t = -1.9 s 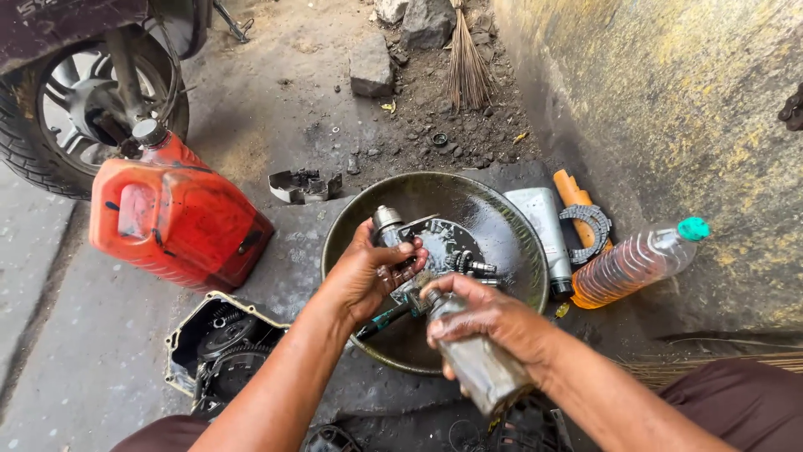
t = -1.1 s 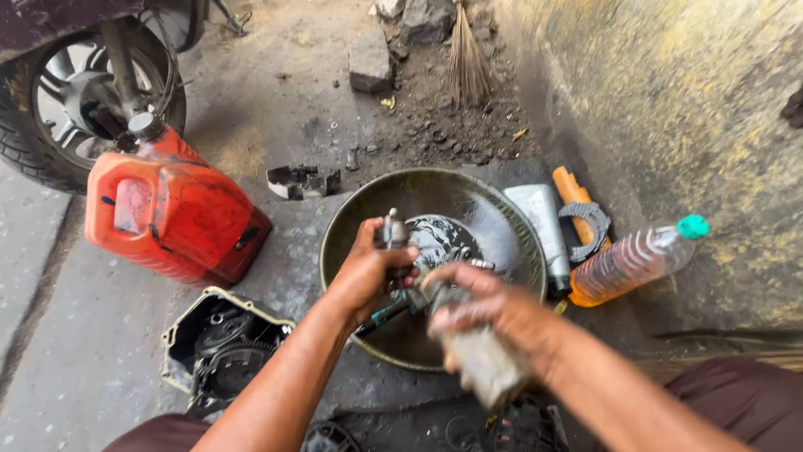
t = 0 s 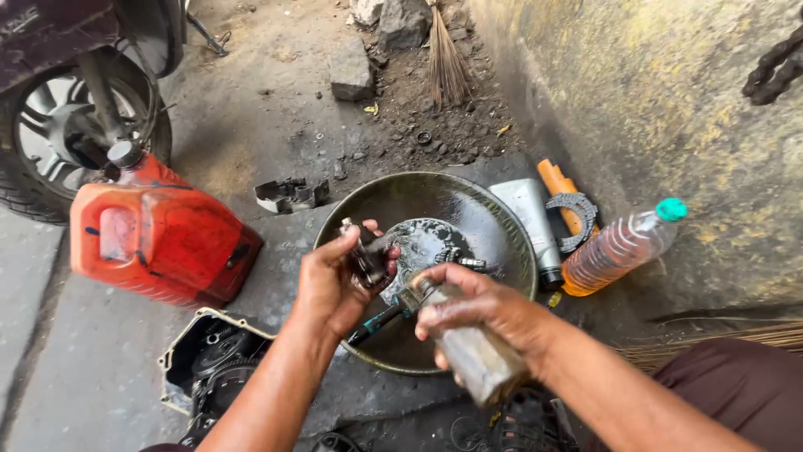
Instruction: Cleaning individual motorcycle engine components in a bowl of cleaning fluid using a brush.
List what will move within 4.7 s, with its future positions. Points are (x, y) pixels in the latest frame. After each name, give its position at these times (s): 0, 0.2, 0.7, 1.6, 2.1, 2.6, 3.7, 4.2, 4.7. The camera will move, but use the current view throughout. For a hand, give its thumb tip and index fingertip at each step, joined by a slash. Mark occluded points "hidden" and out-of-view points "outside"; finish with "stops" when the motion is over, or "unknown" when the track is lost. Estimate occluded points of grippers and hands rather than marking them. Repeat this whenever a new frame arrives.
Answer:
metal gear shift drum with forks: (368, 256) (357, 262) (379, 274) (394, 278) (377, 278) (366, 273) (393, 256) (414, 276) (369, 241)
small grimy squirt bottle: (472, 347) (462, 348) (461, 349) (469, 358) (475, 354) (472, 345) (471, 349) (480, 363) (533, 242)
left hand: (355, 236)/(374, 228) (344, 229)/(377, 237) (374, 233)/(398, 268) (397, 295)/(403, 266) (378, 296)/(396, 271) (360, 247)/(385, 256) (380, 238)/(403, 242) (403, 288)/(421, 260) (365, 214)/(365, 215)
right hand: (428, 323)/(414, 290) (420, 326)/(408, 290) (423, 319)/(410, 287) (433, 342)/(412, 303) (440, 330)/(423, 293) (429, 327)/(415, 293) (428, 343)/(412, 306) (443, 334)/(425, 292) (496, 249)/(535, 195)

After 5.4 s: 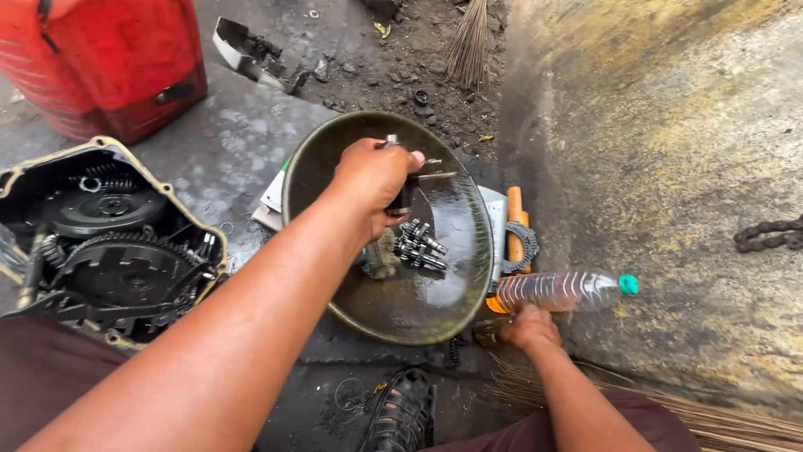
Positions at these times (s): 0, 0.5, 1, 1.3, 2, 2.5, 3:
metal gear shift drum with forks: (400, 182) (440, 206) (432, 218) (494, 206) hidden hidden hidden
small grimy squirt bottle: (493, 333) (524, 339) stops
left hand: (420, 157)/(407, 155) (463, 187)/(450, 183) (454, 193)/(439, 206) (529, 177)/(507, 192) outside/(766, 119) (481, 191)/(476, 150) (456, 182)/(447, 182)
right hand: (502, 331)/(513, 309) (562, 268)/(578, 244) (624, 245)/(633, 219) (631, 249)/(634, 222) (652, 243)/(654, 217) (607, 242)/(611, 218) (607, 234)/(617, 216)

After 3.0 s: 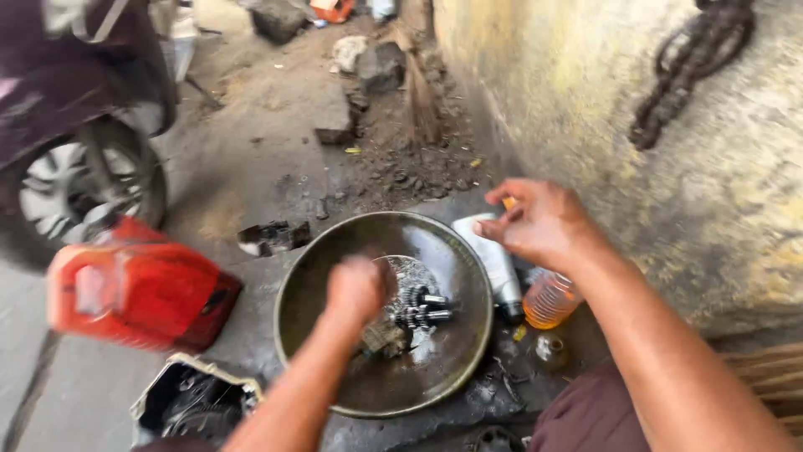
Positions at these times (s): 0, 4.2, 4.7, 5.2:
blue-handled cleaning brush: (375, 339) (359, 430) (440, 294) (455, 263)
steel transmission gear shaft: (428, 315) (428, 315) (439, 320) (449, 324)
left hand: (378, 258)/(379, 259) (138, 423)/(143, 407) (371, 344)/(363, 323) (451, 326)/(449, 306)
right hand: (483, 236)/(499, 207) outside/(364, 402) (431, 304)/(433, 292) (458, 266)/(451, 261)

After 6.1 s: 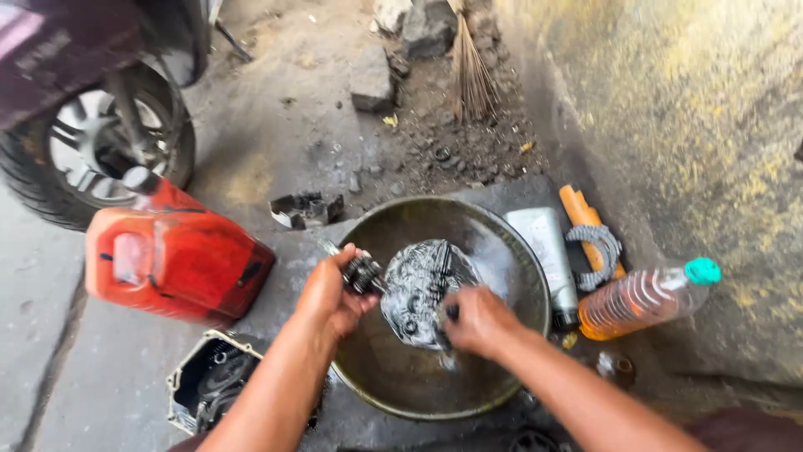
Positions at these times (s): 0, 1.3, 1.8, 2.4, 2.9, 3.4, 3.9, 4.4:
blue-handled cleaning brush: (449, 323) (462, 306) (434, 311) (465, 312) (460, 292) (462, 298) (425, 303) (460, 317)
steel transmission gear shaft: (359, 272) (392, 311) (403, 324) (401, 321) (411, 327) (404, 326) (413, 333) (398, 333)
left hand: (354, 249)/(362, 255) (384, 293)/(394, 295) (395, 292)/(406, 298) (394, 296)/(401, 299) (403, 305)/(416, 308) (408, 306)/(415, 315) (413, 311)/(421, 320) (408, 303)/(409, 312)
right hand: (449, 325)/(448, 303) (454, 313)/(458, 306) (421, 317)/(423, 308) (454, 315)/(456, 308) (437, 297)/(441, 293) (455, 302)/(459, 296) (415, 307)/(421, 297) (455, 317)/(460, 306)

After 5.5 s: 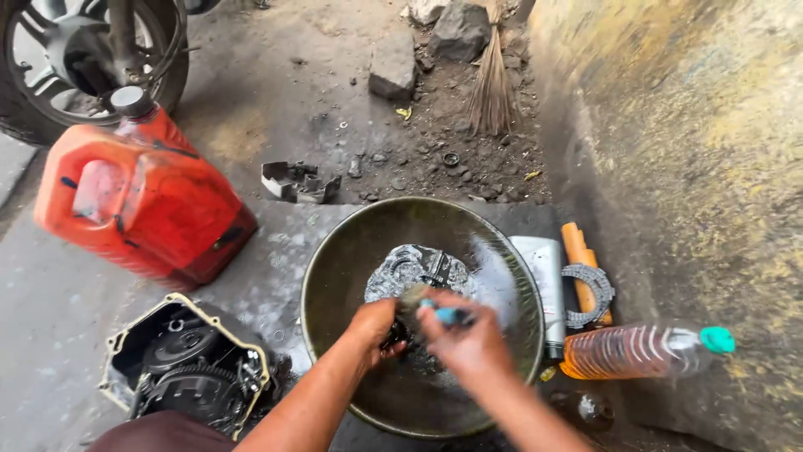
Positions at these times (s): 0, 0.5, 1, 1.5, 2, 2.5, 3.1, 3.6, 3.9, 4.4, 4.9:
blue-handled cleaning brush: (433, 309) (432, 313) (431, 306) (451, 319) (449, 301) (455, 314) (437, 310) (433, 315) (462, 316) (442, 313) (439, 325)
steel transmission gear shaft: (395, 333) (401, 326) (387, 322) (386, 322) (390, 328) (391, 331) (389, 329) (391, 326) (390, 317) (379, 319) (388, 326)
left hand: (398, 298)/(404, 310) (398, 298)/(409, 317) (386, 294)/(398, 309) (393, 300)/(394, 307) (389, 300)/(403, 308) (390, 297)/(408, 311) (385, 295)/(401, 306) (386, 294)/(401, 304) (395, 299)/(396, 305) (385, 282)/(405, 292) (386, 279)/(395, 288)
right hand: (429, 308)/(430, 295) (431, 307)/(432, 295) (434, 311)/(429, 291) (442, 323)/(444, 310) (440, 300)/(443, 292) (445, 306)/(451, 299) (432, 300)/(433, 288) (431, 304)/(431, 299) (447, 320)/(452, 307) (428, 309)/(429, 298) (422, 316)/(426, 306)

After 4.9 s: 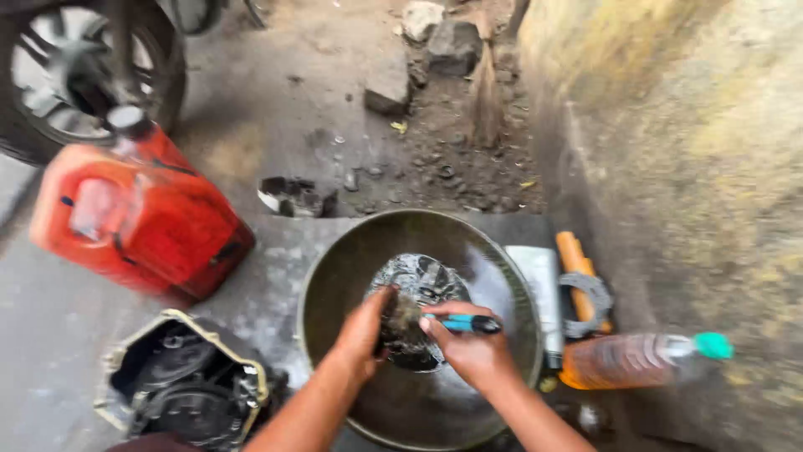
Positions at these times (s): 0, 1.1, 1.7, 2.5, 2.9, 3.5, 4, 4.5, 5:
blue-handled cleaning brush: (439, 321) (455, 298) (467, 301) (460, 301) (457, 290) (458, 292) (459, 302) (451, 278) (455, 296)
steel transmission gear shaft: (389, 324) (403, 317) (418, 322) (412, 319) (395, 307) (416, 317) (413, 328) (387, 308) (402, 321)
left hand: (386, 278)/(395, 286) (398, 274)/(406, 293) (408, 307)/(420, 316) (402, 306)/(408, 314) (382, 294)/(397, 304) (386, 291)/(396, 308) (397, 295)/(402, 314) (379, 287)/(393, 300) (392, 287)/(406, 304)
right hand: (422, 313)/(425, 303) (438, 295)/(439, 286) (435, 313)/(436, 309) (436, 320)/(439, 308) (422, 303)/(427, 301) (422, 308)/(424, 300) (424, 311)/(428, 304) (427, 293)/(433, 295) (416, 305)/(420, 303)

